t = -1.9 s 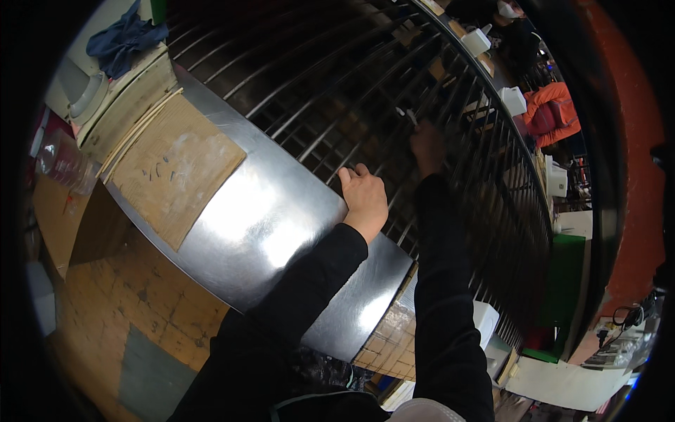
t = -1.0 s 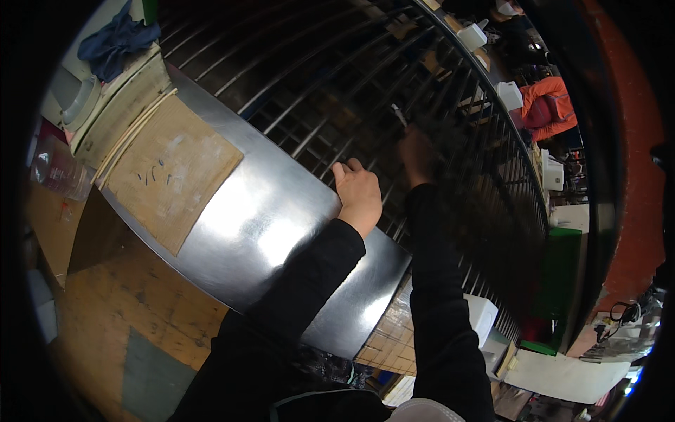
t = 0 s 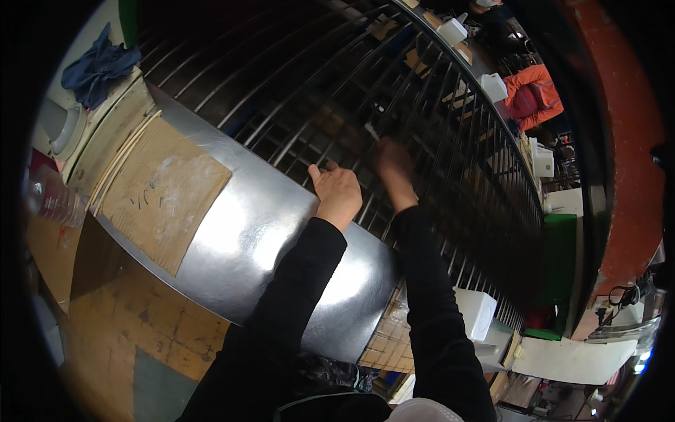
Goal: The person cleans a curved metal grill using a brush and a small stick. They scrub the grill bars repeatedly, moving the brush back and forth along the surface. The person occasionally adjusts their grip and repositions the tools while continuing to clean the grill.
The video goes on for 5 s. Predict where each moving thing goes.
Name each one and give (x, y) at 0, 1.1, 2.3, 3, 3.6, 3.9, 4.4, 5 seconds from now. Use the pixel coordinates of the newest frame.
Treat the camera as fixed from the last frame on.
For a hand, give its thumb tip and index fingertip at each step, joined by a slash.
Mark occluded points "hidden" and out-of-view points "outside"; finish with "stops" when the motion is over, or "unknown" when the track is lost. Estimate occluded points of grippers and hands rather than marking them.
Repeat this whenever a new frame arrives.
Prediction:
wooden stick brush with white tip: (379, 141) (388, 117) (381, 125) (371, 132) (363, 139) (380, 108) (368, 122) (379, 154)
left hand: (345, 189)/(343, 189) (341, 183)/(339, 183) (335, 183)/(334, 183) (328, 187)/(327, 184) (325, 187)/(324, 185) (325, 184)/(324, 181) (325, 177)/(321, 176) (321, 175)/(315, 169)
right hand: (382, 150)/(382, 143) (389, 124)/(389, 120) (383, 129)/(382, 127) (375, 135)/(375, 133) (371, 147)/(371, 140) (380, 120)/(380, 116) (372, 131)/(372, 125) (379, 159)/(379, 157)

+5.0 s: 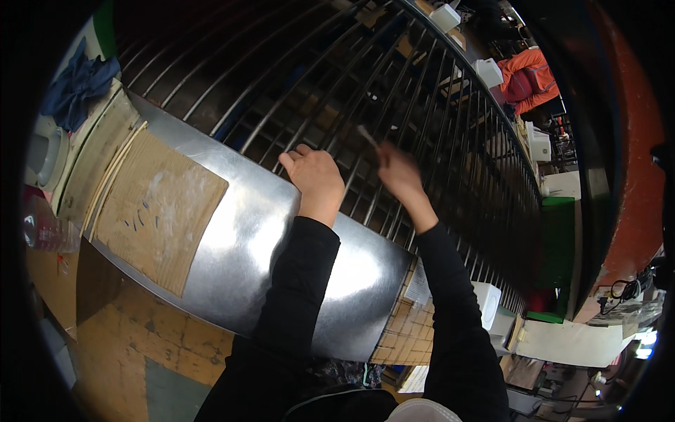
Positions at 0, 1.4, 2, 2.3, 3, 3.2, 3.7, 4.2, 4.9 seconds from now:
wooden stick brush with white tip: (379, 149) (380, 122) (410, 190) (395, 167) (394, 130) (389, 146) (383, 137) (390, 126) (383, 152)
left hand: (320, 174)/(314, 168) (336, 181)/(339, 181) (361, 194)/(358, 187) (360, 192)/(362, 190) (358, 185)/(360, 186) (360, 184)/(361, 185) (361, 182)/(362, 182) (359, 182)/(361, 181) (356, 180)/(357, 179)
right hand: (379, 154)/(379, 152) (380, 137)/(380, 129) (410, 188)/(411, 188) (392, 170)/(393, 163) (396, 142)/(397, 135) (392, 155)/(394, 146) (385, 145)/(386, 136) (390, 137)/(392, 130) (388, 165)/(386, 152)

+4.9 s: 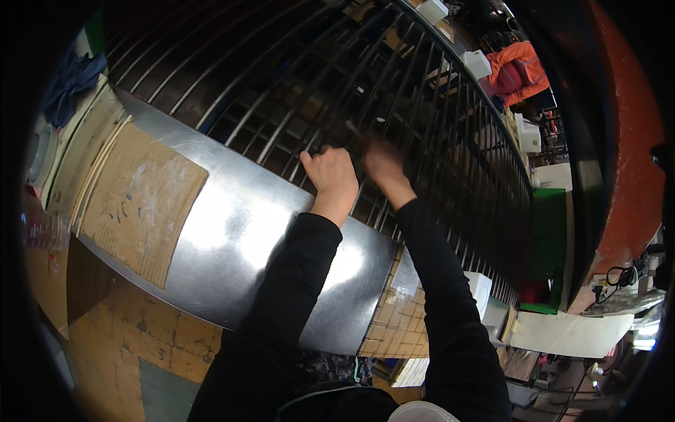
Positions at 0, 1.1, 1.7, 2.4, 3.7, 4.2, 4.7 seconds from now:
wooden stick brush with white tip: (363, 139) (403, 170) (421, 170) (420, 171) (408, 167) (412, 220) (415, 181)
left hand: (334, 167)/(336, 167) (344, 146)/(342, 144) (357, 163)/(356, 157) (351, 176)/(350, 170) (365, 179)/(355, 171) (365, 171)/(356, 165) (415, 178)/(416, 178)
right hand: (369, 153)/(366, 140) (400, 173)/(400, 170) (421, 172)/(420, 170) (416, 174)/(420, 171) (407, 167)/(410, 161) (411, 220)/(411, 222) (411, 186)/(432, 166)

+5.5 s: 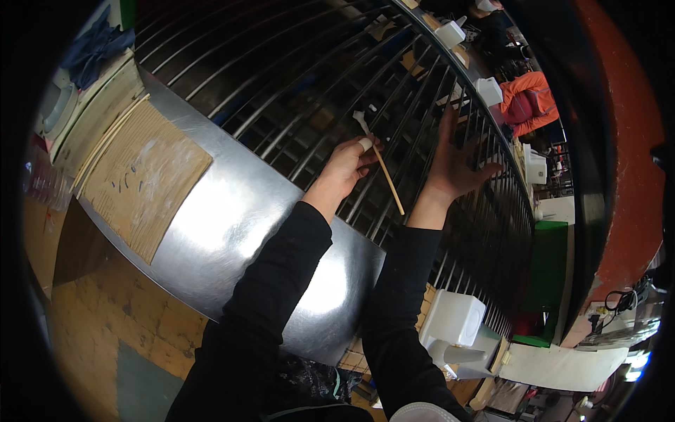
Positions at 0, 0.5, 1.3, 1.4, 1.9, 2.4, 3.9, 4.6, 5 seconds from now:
wooden stick brush with white tip: (380, 160) (382, 167) (388, 171) (382, 167) (383, 167) (430, 185) (406, 129) (393, 146) (393, 147)
left hand: (369, 139)/(375, 139) (383, 151)/(386, 150) (387, 162)/(394, 164) (379, 155)/(386, 158) (383, 154)/(388, 155) (370, 145)/(361, 145) (349, 201)/(351, 197) stops
right hand: (503, 167)/(485, 129) (384, 164)/(388, 154) (393, 176)/(378, 179) (387, 174)/(374, 169) (495, 203)/(467, 157) (431, 190)/(431, 181) (410, 135)/(410, 132) (397, 156)/(395, 151) (395, 155)/(395, 146)

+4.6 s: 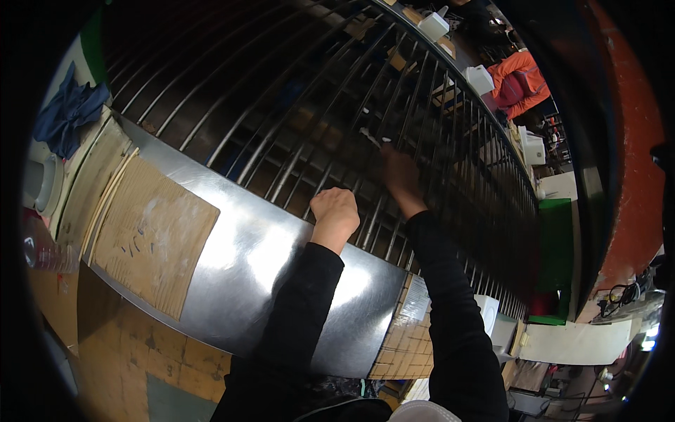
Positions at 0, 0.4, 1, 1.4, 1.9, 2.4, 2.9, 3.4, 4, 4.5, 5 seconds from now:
wooden stick brush with white tip: (381, 148) (380, 148) (398, 250) (391, 250) (388, 251) (387, 238) (408, 148) (407, 138) (405, 148) (396, 170) (475, 151)
left hand: (339, 214)/(342, 210) (336, 214)/(338, 209) (371, 176)/(366, 172) (378, 190)/(371, 175) (372, 186)/(371, 174) (368, 183)/(368, 173) (366, 145)/(361, 141) (381, 186)/(372, 169) (384, 180)/(380, 171) (381, 176)/(376, 167) (397, 171)/(386, 154)
right hand: (385, 158)/(383, 152) (384, 157)/(383, 147) (399, 248)/(401, 249) (388, 248)/(390, 248) (388, 246)/(385, 242) (388, 235)/(387, 232) (408, 152)/(409, 148) (406, 144)/(408, 142) (401, 154)/(405, 150) (393, 176)/(396, 168) (481, 133)/(471, 121)

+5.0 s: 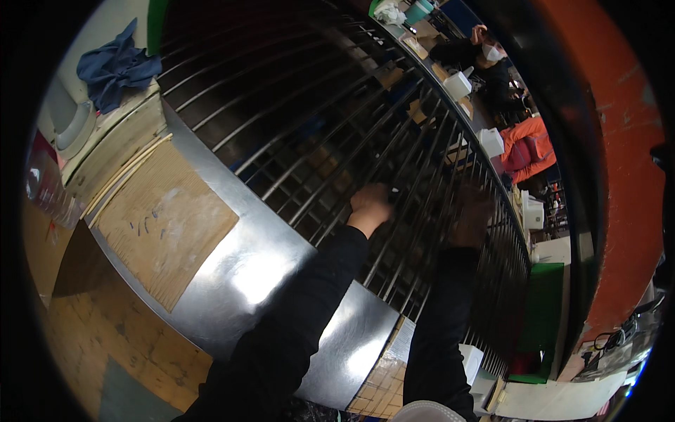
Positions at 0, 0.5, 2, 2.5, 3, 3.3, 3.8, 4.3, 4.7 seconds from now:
wooden stick brush with white tip: (470, 198) (498, 224) (414, 289) (405, 289) (423, 283) (460, 304) (427, 285) (410, 286) (437, 239)
left hand: (392, 208)/(385, 191) (400, 163)/(425, 156) (387, 212)/(385, 204) (392, 217)/(391, 210) (399, 223)/(399, 215) (353, 159)/(396, 153) (382, 204)/(386, 203) (379, 203)/(383, 202) (399, 225)/(392, 226)
right hand: (479, 181)/(470, 168) (510, 214)/(508, 206) (415, 287)/(417, 286) (404, 288)/(406, 288) (423, 285)/(420, 286) (469, 299)/(460, 297) (425, 285)/(425, 286) (411, 282)/(412, 282) (430, 237)/(434, 231)

